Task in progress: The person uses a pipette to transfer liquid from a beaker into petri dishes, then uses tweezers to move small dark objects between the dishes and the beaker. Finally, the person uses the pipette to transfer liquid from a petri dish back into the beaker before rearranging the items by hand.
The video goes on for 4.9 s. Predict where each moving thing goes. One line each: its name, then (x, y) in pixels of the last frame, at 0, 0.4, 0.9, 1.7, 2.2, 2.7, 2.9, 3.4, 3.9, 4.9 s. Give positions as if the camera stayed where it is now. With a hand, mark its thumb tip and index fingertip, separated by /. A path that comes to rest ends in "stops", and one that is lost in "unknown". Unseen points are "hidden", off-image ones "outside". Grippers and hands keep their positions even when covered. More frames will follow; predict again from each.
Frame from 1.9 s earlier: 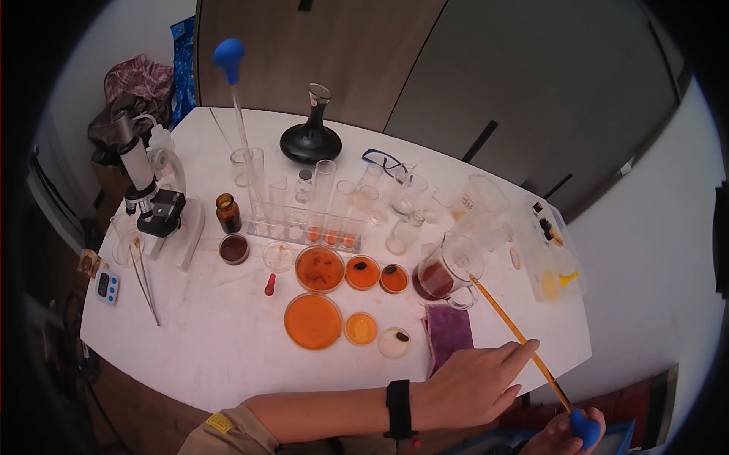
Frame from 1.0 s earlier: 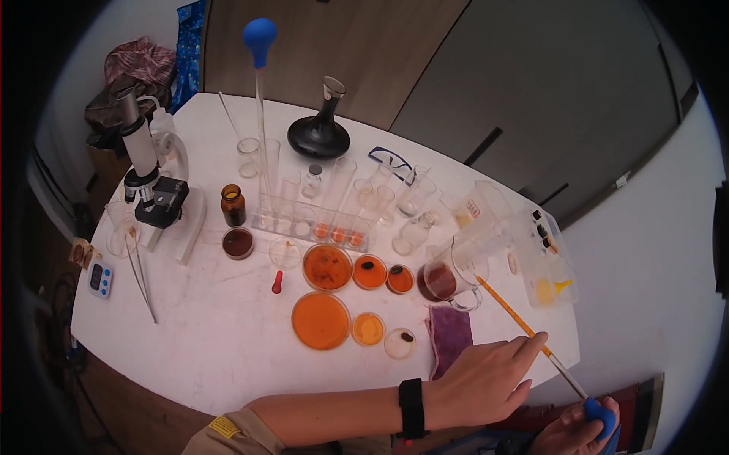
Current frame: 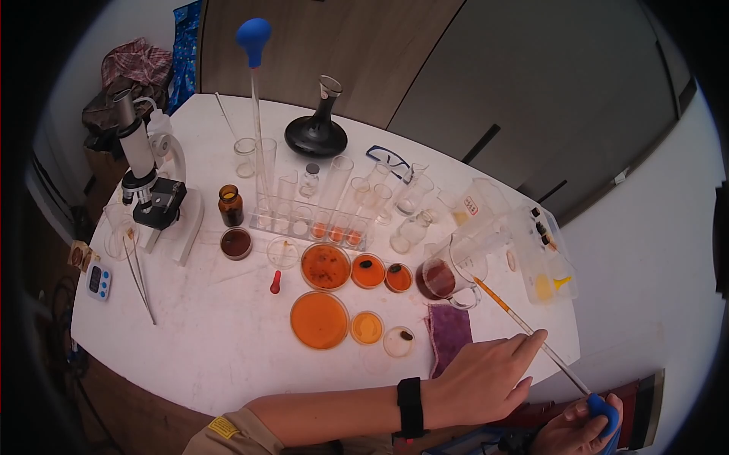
long glass pipette with blue bulb: (543, 345) (545, 344) (543, 342) (543, 342) (512, 386) (499, 374) (493, 374) (486, 368) (483, 363) (464, 347)
right hand: (607, 422)/(612, 394) (609, 419)/(615, 393) (607, 416)/(613, 393) (596, 441)/(612, 396) (622, 435)/(628, 393) (600, 415)/(599, 376) (589, 410)/(587, 372) (578, 401)/(578, 368) (577, 386)/(576, 359) (578, 370)/(579, 347)

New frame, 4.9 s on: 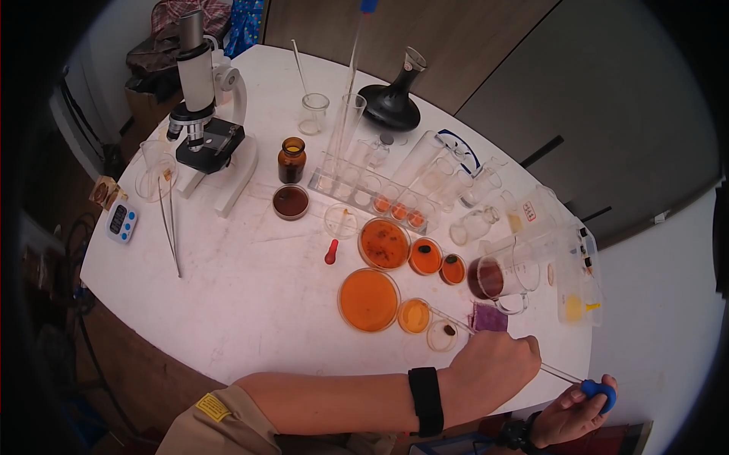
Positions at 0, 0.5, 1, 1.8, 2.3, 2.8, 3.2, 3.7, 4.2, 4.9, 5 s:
long glass pipette with blue bulb: (515, 354) (515, 354) (523, 346) (519, 340) (519, 345) (526, 345) (545, 362) (588, 363) (594, 353) (593, 346) (592, 345)
left hand: (509, 365)/(509, 355) (509, 368)/(511, 359) (515, 358)/(514, 353) (517, 353)/(515, 346) (514, 364)/(514, 352) (507, 361)/(510, 352) (520, 377)/(529, 364) (559, 385)/(584, 343) (563, 374)/(583, 330) (561, 369)/(579, 325) (560, 369)/(579, 325)
right hand: (607, 395)/(611, 374) (604, 402)/(606, 370) (631, 362)/(628, 332) (640, 353)/(638, 316) (627, 380)/(630, 336) (623, 378)/(617, 342) (625, 428)/(628, 393) (616, 453)/(630, 424) (636, 430)/(644, 406) (640, 418)/(646, 398) (640, 417)/(645, 398)

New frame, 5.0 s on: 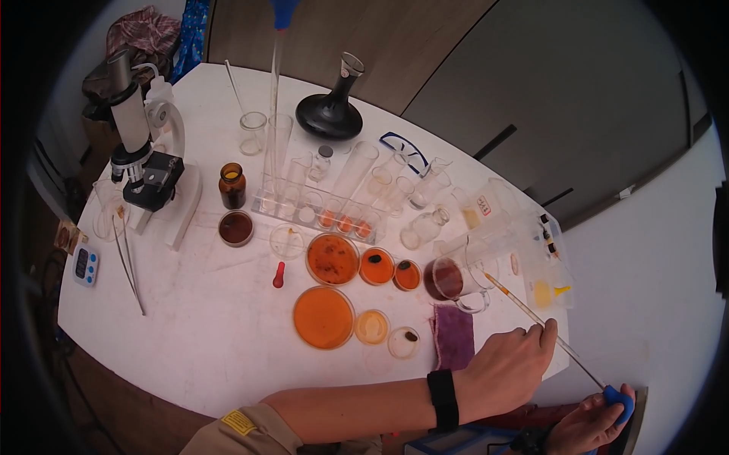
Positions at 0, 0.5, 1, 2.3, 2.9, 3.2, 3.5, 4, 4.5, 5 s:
long glass pipette with blue bulb: (559, 340) (559, 338) (560, 342) (557, 346) (560, 360) (522, 384) (504, 370) (491, 347) (480, 338) (482, 337)
left hand: (527, 367)/(542, 321) (527, 365)/(542, 318) (528, 367)/(544, 322) (530, 371)/(540, 326) (532, 392)/(551, 344) (506, 419)/(517, 382) (470, 404)/(484, 360) (455, 409)/(457, 339) (466, 405)/(447, 331) (466, 403)/(448, 331)
right hand: (622, 406)/(625, 386) (622, 404)/(624, 385) (613, 418)/(624, 387) (607, 425)/(619, 394) (607, 450)/(622, 415) (607, 450)/(618, 409) (615, 411)/(618, 370) (618, 362)/(611, 321) (618, 344)/(609, 313) (616, 336)/(605, 309)

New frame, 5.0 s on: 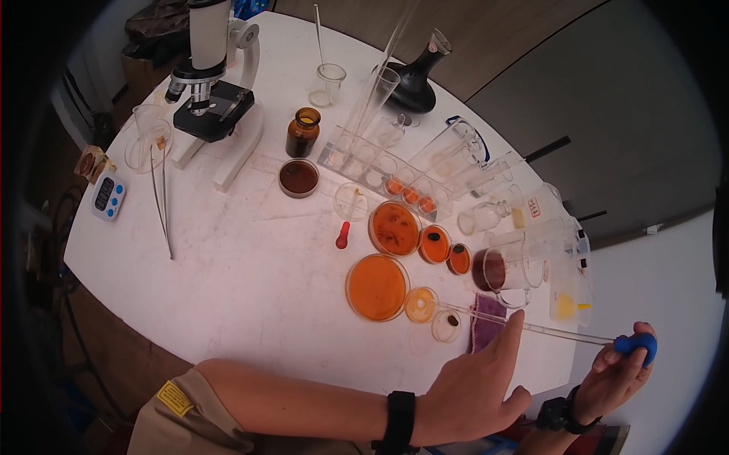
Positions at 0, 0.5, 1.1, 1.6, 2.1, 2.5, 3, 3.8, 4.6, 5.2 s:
long glass pipette with blue bulb: (540, 330) (539, 324) (542, 320) (541, 323) (538, 316) (538, 316) (539, 317) (543, 340) (607, 341) (606, 336)
left hand: (519, 391)/(510, 319) (518, 384)/(512, 309) (518, 382)/(512, 307) (517, 391)/(507, 309) (515, 388)/(502, 302) (513, 387)/(501, 302) (514, 388)/(501, 303) (513, 409)/(510, 327) (587, 387)/(600, 315) (579, 376)/(589, 310)
right hand: (645, 349)/(639, 325) (645, 339)/(638, 317) (649, 325)/(642, 301) (650, 326)/(641, 300) (647, 328)/(637, 300) (646, 333)/(637, 302) (644, 348)/(637, 301) (647, 367)/(644, 316) (648, 421)/(662, 392) (655, 396)/(663, 371)

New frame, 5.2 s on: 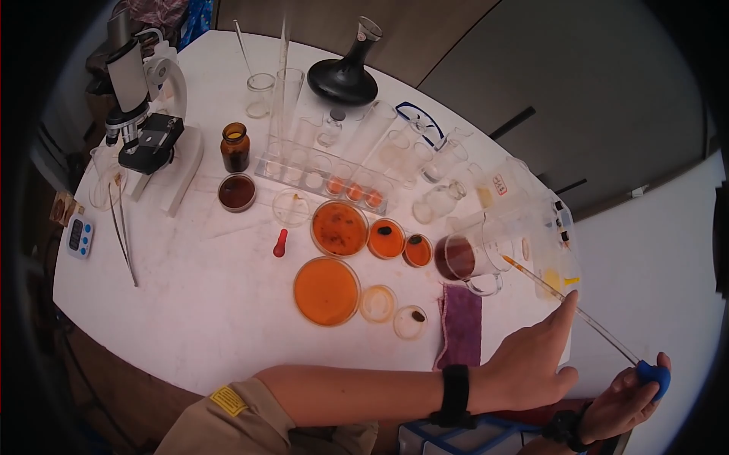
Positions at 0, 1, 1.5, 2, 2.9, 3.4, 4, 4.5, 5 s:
long glass pipette with blue bulb: (590, 320) (589, 320) (588, 322) (593, 335) (471, 349) (471, 324) (468, 306) (465, 288) (464, 287)
left hand: (560, 368)/(565, 291) (562, 374)/(567, 294) (559, 376)/(568, 296) (558, 402)/(577, 313) (412, 424)/(423, 319) (413, 411)/(412, 301) (428, 400)/(417, 293) (427, 387)/(410, 275) (426, 385)/(408, 277)
right hand: (657, 382)/(665, 351) (654, 398)/(667, 362) (652, 397)/(664, 365) (640, 447)/(664, 399) (631, 402)/(632, 328) (650, 341)/(636, 285) (643, 315)/(629, 271) (644, 291)/(630, 252) (638, 276)/(623, 234)

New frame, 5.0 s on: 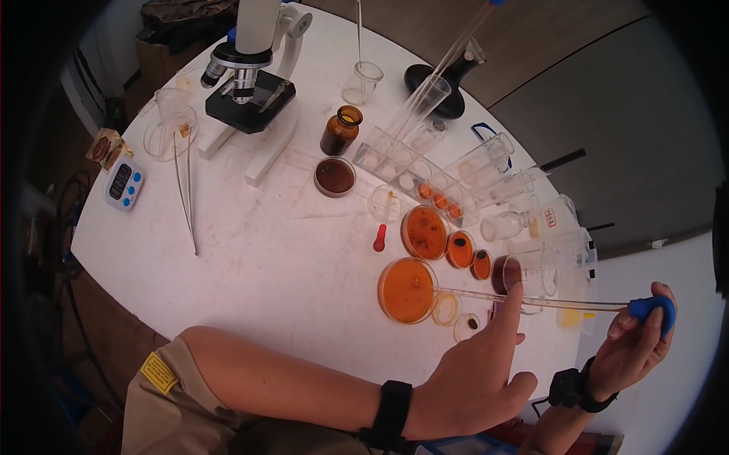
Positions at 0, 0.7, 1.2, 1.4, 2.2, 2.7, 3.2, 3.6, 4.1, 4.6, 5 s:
long glass pipette with blue bulb: (554, 304) (545, 313) (544, 324) (537, 320) (533, 314) (533, 314) (531, 318) (530, 328) (549, 371) (561, 377) (590, 377)
left hand: (521, 377)/(510, 290) (536, 407)/(530, 298) (548, 409)/(531, 310) (554, 385)/(523, 303) (548, 390)/(517, 303) (540, 396)/(516, 306) (543, 400)/(522, 310) (543, 404)/(524, 310) (529, 432)/(536, 346) (552, 445)/(573, 374) (575, 428)/(594, 370)
right hand: (659, 313)/(655, 284) (657, 335)/(656, 297) (653, 354)/(656, 309) (653, 349)/(656, 304) (659, 351)/(667, 293) (660, 362)/(664, 292) (663, 360)/(658, 294) (648, 382)/(646, 320) (615, 423)/(616, 375) outside/(588, 421) outside/(595, 432)

